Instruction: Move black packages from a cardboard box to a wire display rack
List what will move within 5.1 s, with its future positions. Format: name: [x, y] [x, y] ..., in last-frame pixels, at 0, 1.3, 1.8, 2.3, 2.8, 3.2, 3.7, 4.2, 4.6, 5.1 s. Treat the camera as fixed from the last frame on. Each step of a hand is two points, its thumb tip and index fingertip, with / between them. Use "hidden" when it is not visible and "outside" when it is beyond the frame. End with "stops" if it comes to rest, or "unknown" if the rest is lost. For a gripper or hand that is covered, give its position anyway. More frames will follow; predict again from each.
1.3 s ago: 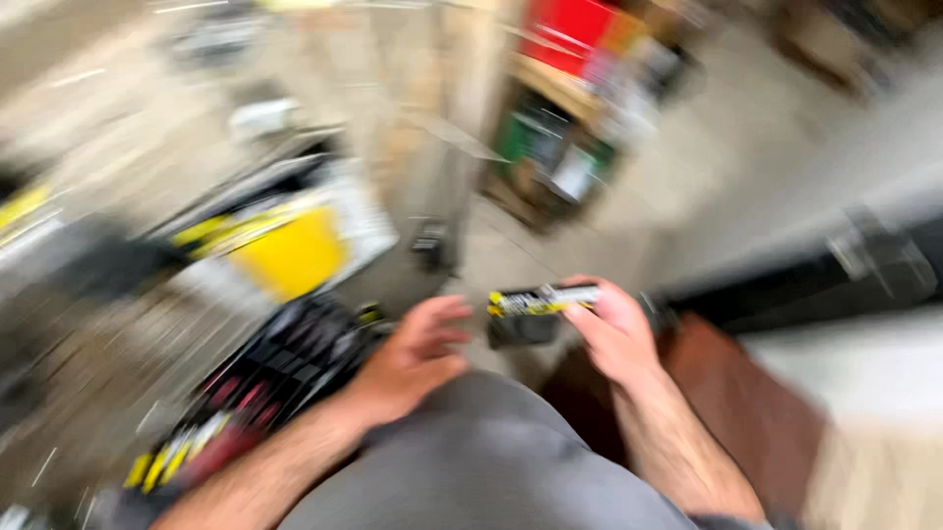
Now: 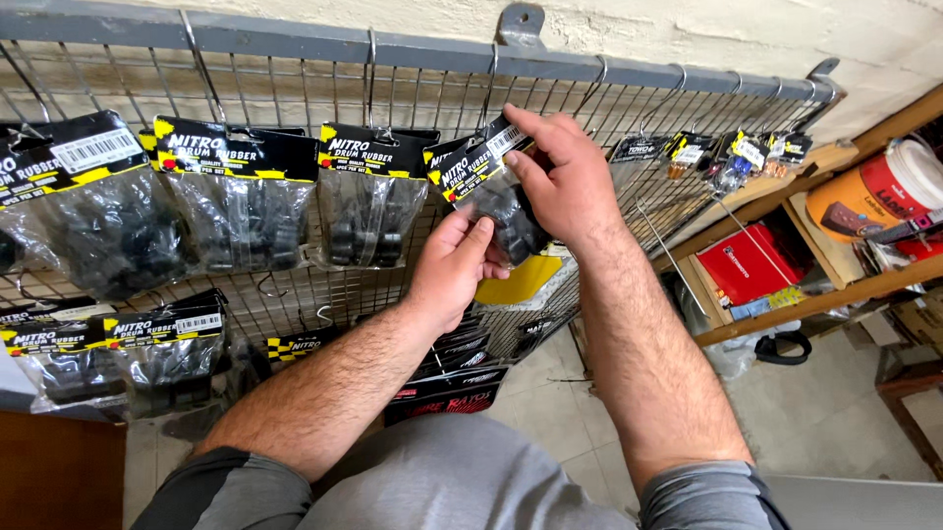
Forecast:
black Nitro drum rubber package: hidden outside outside outside outside outside [611, 438] [652, 238] [652, 199] [645, 207]
left hand: [486, 221]/[497, 211] [599, 505]/[603, 511] outside [626, 526]/outside [600, 515]/[601, 521] [591, 485]/[594, 488] [577, 468]/[581, 442] [612, 261]/[609, 239] [611, 218]/[605, 200] [607, 230]/[595, 212]
right hand: [511, 157]/[511, 107] outside outside outside outside outside [591, 469]/[604, 448] [647, 259]/[729, 202] [637, 203]/[653, 155] [628, 204]/[634, 158]

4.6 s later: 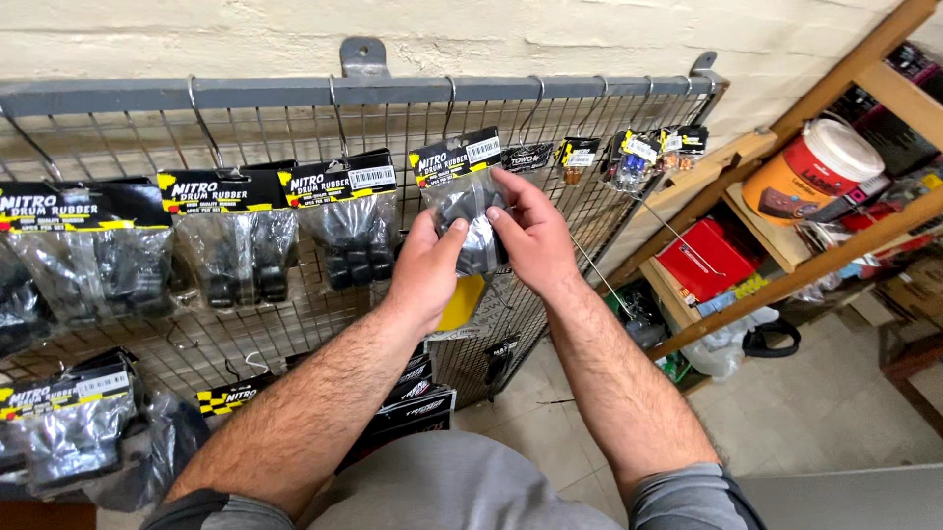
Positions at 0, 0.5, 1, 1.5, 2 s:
black Nitro drum rubber package: [464, 199] [457, 208] [446, 208] [411, 209] [411, 209]
left hand: [465, 224]/[464, 208] [465, 236]/[458, 222] [428, 342]/[429, 307] [429, 409]/[451, 392] [464, 489]/[486, 476]
right hand: [491, 207]/[495, 161] [485, 210]/[480, 166] [479, 228]/[483, 191] [477, 246]/[483, 233] [622, 480]/[624, 483]

